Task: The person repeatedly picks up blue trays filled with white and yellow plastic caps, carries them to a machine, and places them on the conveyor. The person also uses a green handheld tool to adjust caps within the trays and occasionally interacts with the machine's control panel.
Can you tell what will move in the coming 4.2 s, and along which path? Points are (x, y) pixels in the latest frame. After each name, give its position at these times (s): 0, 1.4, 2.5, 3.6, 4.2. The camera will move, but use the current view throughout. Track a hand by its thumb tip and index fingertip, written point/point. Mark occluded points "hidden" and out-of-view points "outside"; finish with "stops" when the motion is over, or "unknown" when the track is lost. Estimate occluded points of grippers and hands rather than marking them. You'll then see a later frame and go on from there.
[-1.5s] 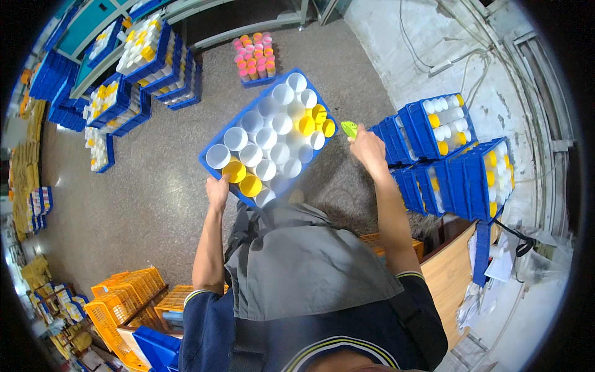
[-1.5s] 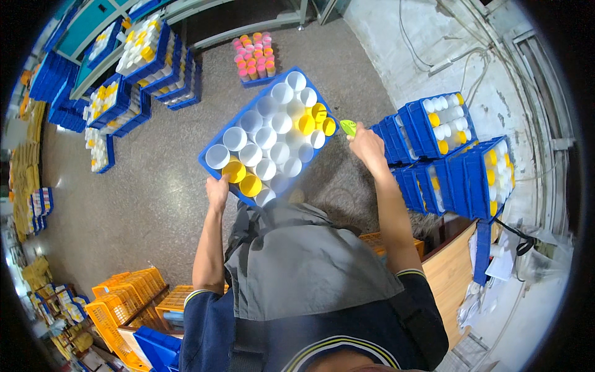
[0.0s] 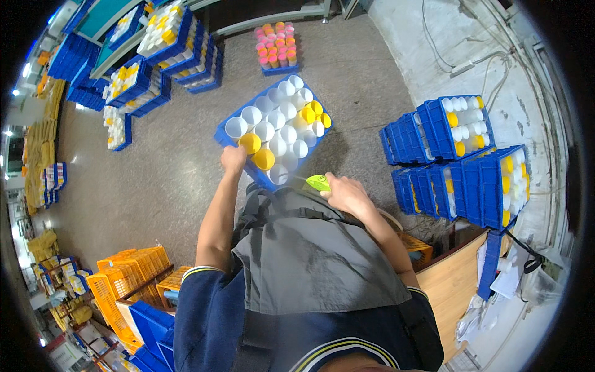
blue tray of white and yellow cups: (274, 129) (184, 127) (95, 104) (96, 42) (115, 24)
green air blow gun: (319, 182) (194, 134) (169, 74) (200, 11) outside
left hand: (240, 146)/(236, 153) (183, 153)/(172, 156) (108, 157)/(110, 159) (106, 56)/(104, 68) (129, 107)/(132, 112)
right hand: (326, 192)/(332, 182) (206, 145)/(209, 130) (174, 77)/(178, 71) (195, 18)/(205, 7) outside

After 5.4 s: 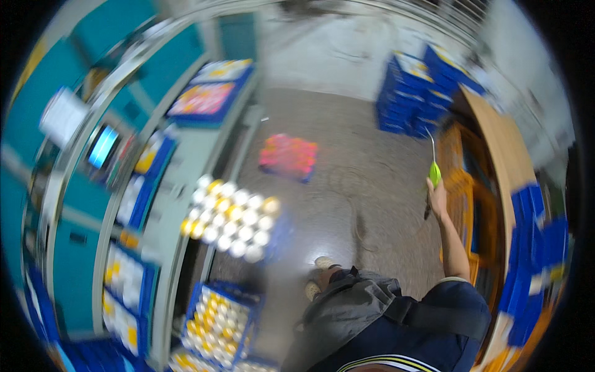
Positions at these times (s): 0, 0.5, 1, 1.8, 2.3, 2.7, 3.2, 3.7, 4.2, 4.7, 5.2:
green air blow gun: (435, 174) (470, 211) (513, 179) stops
blue tray of cups with pink contents: (201, 101) (201, 101) (201, 101) (201, 101) (201, 101) (214, 96) (268, 113) (288, 150) stops
blue tray of cups with grey parts: (223, 73) (223, 73) (223, 73) (223, 73) (223, 73) (223, 73) (223, 73) (223, 73) (223, 73) (226, 72) (255, 68)
left hand: (275, 321)/(278, 324) (300, 246)/(302, 249) (328, 247)/(327, 252) (285, 166)/(286, 171) (226, 113)/(229, 122) (228, 104)/(231, 107) (300, 116)/(299, 119) (315, 156)/(317, 159) (315, 155)/(318, 159) (272, 91)/(269, 97) (277, 73)/(278, 78)
right hand: (429, 178)/(435, 177) (465, 211)/(464, 214) (494, 178)/(499, 179) (361, 120)/(362, 123) (279, 89)/(279, 91) (245, 85)/(245, 90) (265, 99)/(264, 103) (288, 136)/(290, 137) (272, 96)/(273, 102) (248, 64)/(248, 73) (272, 59)/(272, 62)

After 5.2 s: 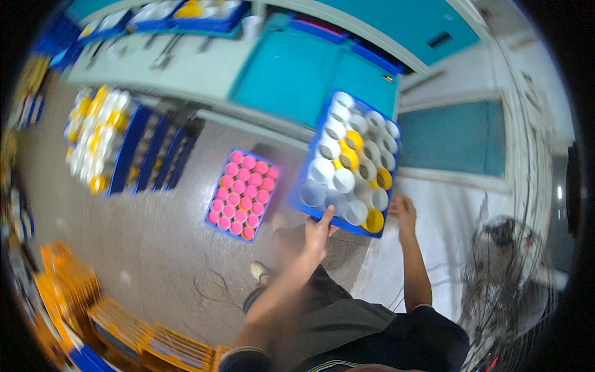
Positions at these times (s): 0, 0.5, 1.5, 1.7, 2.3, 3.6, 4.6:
blue tray of cups with grey parts: (351, 164) (313, 205) outside outside outside stops
left hand: (334, 210)/(331, 208) (281, 246)/(280, 247) outside outside outside outside outside
right hand: (395, 199)/(391, 198) (357, 201)/(357, 200) outside/(159, 368) outside outside outside outside

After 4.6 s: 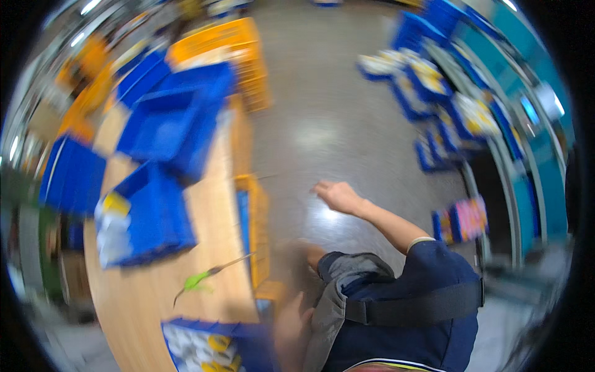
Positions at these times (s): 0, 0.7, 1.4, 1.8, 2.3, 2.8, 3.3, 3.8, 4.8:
white paper slip: hidden hidden hidden hidden hidden (480, 265) (400, 305) (264, 364) (185, 364)
left hand: (308, 309)/(297, 293) (393, 260)/(386, 248) (471, 246)/(463, 241) (501, 263)/(495, 257) (499, 260)/(492, 259) (483, 263)/(480, 261) (401, 319)/(396, 313) outside/(267, 371) (191, 367)/(197, 370)
right hand: (322, 197)/(316, 191) (465, 285)/(463, 287) (519, 269)/(519, 268) (511, 266)/(510, 267) (523, 254)/(524, 257) (485, 255)/(487, 254) (405, 297)/(395, 296) (258, 354)/(254, 353) (180, 364)/(177, 363)

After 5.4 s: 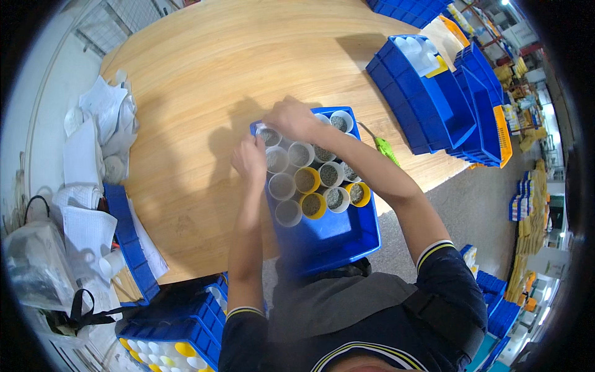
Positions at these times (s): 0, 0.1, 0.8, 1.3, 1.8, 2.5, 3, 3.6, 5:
green air blow gun: (385, 149) (385, 149) (379, 144) (400, 179) (386, 229) (354, 306) (378, 338) (349, 370) (371, 351)
blue tray of white and yellow cups: (165, 355) (165, 355) (165, 355) (165, 355) (171, 351) (325, 353) (374, 337) (379, 351) (379, 349)
left hand: (260, 135)/(255, 144) (259, 135)/(254, 143) (239, 165)/(235, 167) (227, 352)/(228, 343) (195, 349)/(195, 338) (350, 353)/(349, 349) (387, 328)/(391, 328) (398, 333)/(398, 330) (394, 331)/(397, 326)
right hand: (272, 129)/(273, 123) (273, 142)/(272, 131) (373, 151)/(380, 136) (392, 184)/(388, 175) (386, 242)/(384, 235) (359, 299)/(347, 295) (379, 328)/(369, 330) (348, 363)/(336, 366) (368, 344)/(360, 347)

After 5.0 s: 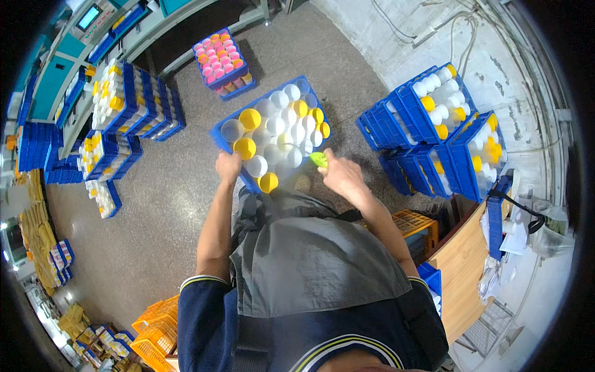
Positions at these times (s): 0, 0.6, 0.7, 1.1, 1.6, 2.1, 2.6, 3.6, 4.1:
green air blow gun: (319, 160) (356, 134) (350, 132) (309, 131) (268, 106) (306, 26) (300, 10) (324, 145) (337, 147)
blue tray of white and yellow cups: (273, 135) (263, 132) (259, 129) (237, 112) (226, 74) (229, 44) (194, 25) outside outside
left hand: (235, 153)/(230, 157) (221, 168)/(222, 168) (219, 168)/(220, 167) (204, 151)/(206, 153) (201, 105)/(202, 113) (197, 72)/(196, 80) (177, 62)/(178, 64) (279, 62)/(280, 66) (364, 100)/(363, 103)
right hand: (324, 170)/(329, 159) (355, 141)/(363, 131) (350, 140)/(359, 130) (309, 139)/(319, 126) (269, 111)/(278, 102) (305, 30)/(312, 24) (297, 15)/(304, 10) (318, 143)/(319, 152) (335, 145)/(336, 155)

